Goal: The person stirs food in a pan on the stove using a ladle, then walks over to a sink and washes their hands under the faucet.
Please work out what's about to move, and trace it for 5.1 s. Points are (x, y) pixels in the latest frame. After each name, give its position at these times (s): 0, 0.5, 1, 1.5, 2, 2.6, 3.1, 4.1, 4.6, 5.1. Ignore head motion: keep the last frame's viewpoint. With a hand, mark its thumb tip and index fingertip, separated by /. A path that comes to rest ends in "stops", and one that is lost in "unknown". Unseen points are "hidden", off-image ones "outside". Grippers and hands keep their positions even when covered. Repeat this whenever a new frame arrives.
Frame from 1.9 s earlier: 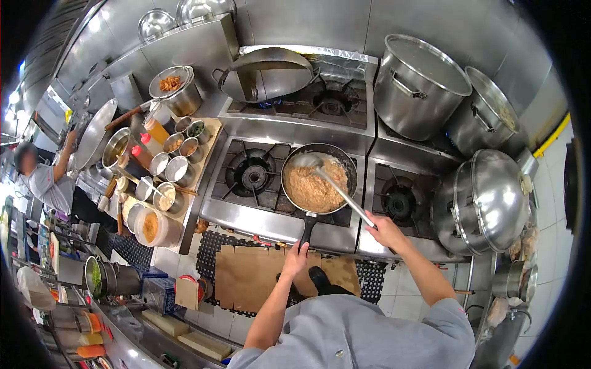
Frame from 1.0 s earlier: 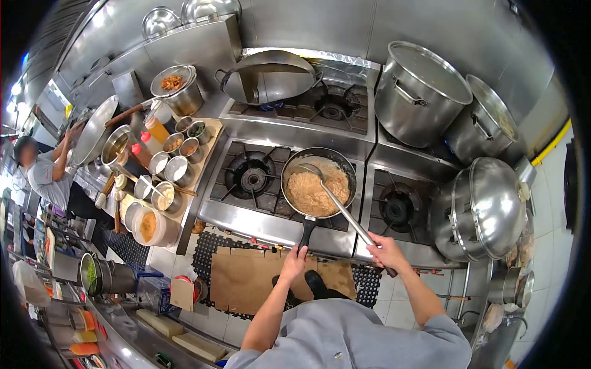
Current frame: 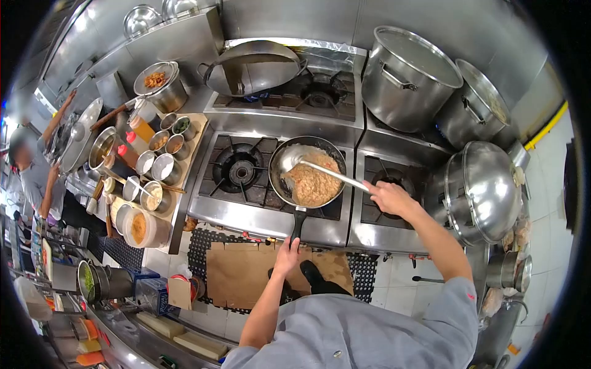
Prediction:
long steel ladle: (328, 172) (347, 219) (344, 220) (341, 192) (344, 196) (336, 183) (341, 207) (341, 190) (338, 222) (336, 182)
right hand: (376, 199)/(369, 183) (369, 263)/(366, 252) (384, 257)/(379, 240) (367, 227)/(368, 209) (376, 238)/(375, 220) (360, 218)/(361, 202) (381, 244)/(378, 228) (360, 231)/(362, 214) (378, 264)/(374, 246) (358, 222)/(360, 204)

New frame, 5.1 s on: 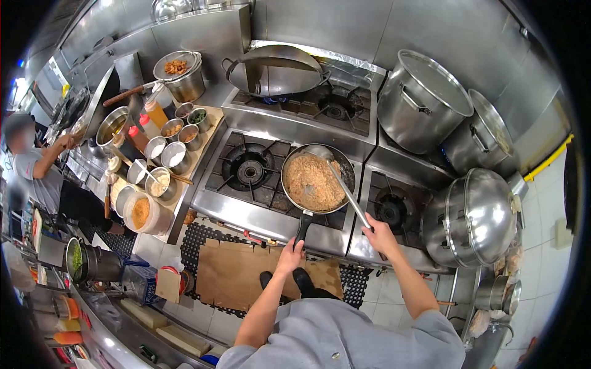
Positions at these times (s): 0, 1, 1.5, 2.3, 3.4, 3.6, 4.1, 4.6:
long steel ladle: (347, 192) (350, 219) (341, 218) (353, 229) (347, 206) (353, 227) (355, 210) (339, 200)
left hand: (302, 241)/(297, 239) (312, 247)/(308, 254) (309, 248)/(306, 256) (308, 251)/(305, 257) (318, 249)/(316, 251) stops
right hand: (364, 232)/(367, 215) (374, 262)/(377, 246) (368, 260)/(369, 243) (361, 272)/(364, 260) (370, 248)/(372, 231) (384, 274)/(383, 257) (366, 258)/(371, 242) (360, 240)/(362, 223)

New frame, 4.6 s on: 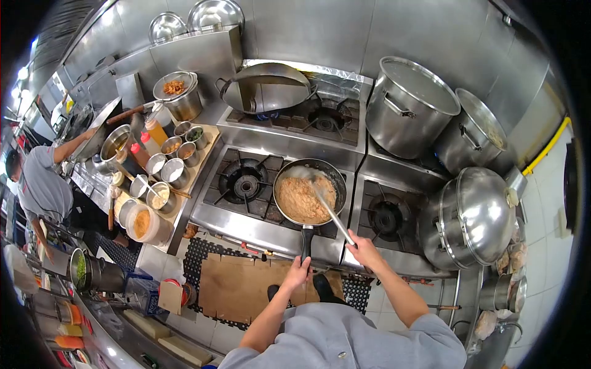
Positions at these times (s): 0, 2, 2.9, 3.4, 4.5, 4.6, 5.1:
black frying pan with food: (309, 193) outside stops
left hand: (309, 257)/(308, 260) (328, 363)/(331, 364) outside outside outside outside outside
right hand: (349, 246)/(351, 229) (340, 302)/(332, 296) (327, 367)/(331, 363) (323, 348)/(324, 345) (339, 365)/(342, 361) (335, 358)/(339, 355) (326, 342)/(328, 339)

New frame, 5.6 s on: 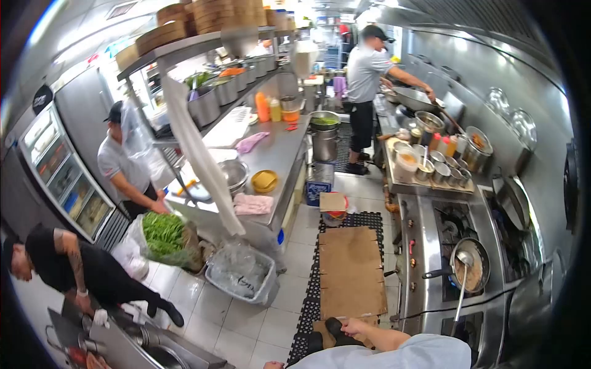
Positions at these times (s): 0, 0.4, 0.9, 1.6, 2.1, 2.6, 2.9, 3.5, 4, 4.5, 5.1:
left hand: (283, 359)/(281, 363) (281, 350)/(280, 353) (282, 366)/(280, 368) (280, 367)/outside outside (191, 366)/(184, 364) (162, 362)/(154, 359) outside outside outside (274, 362)/(275, 364)
right hand: (340, 329)/(341, 331) (349, 334)/(351, 336) (333, 325)/(336, 327) (326, 325)/(329, 327) (332, 332)/(335, 335) (332, 325)/(337, 327) (331, 332)/(336, 334) (335, 319)/(341, 320) (324, 317)/(333, 317) (343, 325)/(342, 327) (344, 328)/(348, 329)

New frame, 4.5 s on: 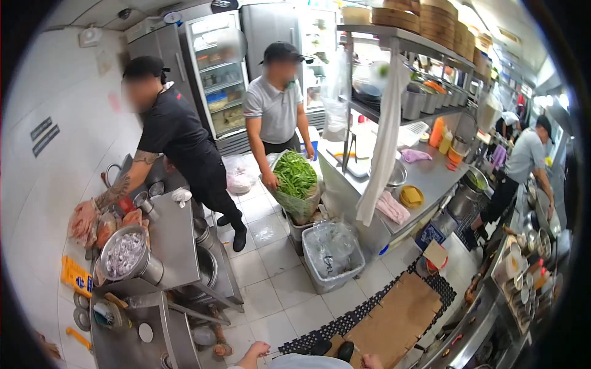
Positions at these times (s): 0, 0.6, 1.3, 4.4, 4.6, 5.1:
left hand: (270, 346)/(270, 349) (291, 338)/(289, 340) (303, 332)/(301, 334) (290, 341)/(286, 344) (287, 339)/(288, 339) (320, 300)/(318, 301)

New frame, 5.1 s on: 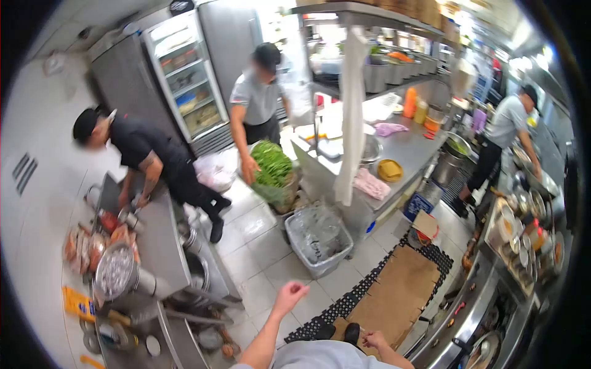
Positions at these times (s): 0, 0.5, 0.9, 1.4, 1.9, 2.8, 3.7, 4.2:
left hand: (306, 288)/(304, 290) (244, 337)/(241, 337) outside (419, 233)/(418, 246) (478, 273)/(471, 288) outside outside outside
right hand: (364, 336)/(362, 338) (358, 331)/(357, 333) (360, 333)/(358, 335) (390, 335)/(388, 333) outside/(468, 368) (356, 304)/(357, 304) (208, 332)/(211, 330) (204, 334)/(205, 332)

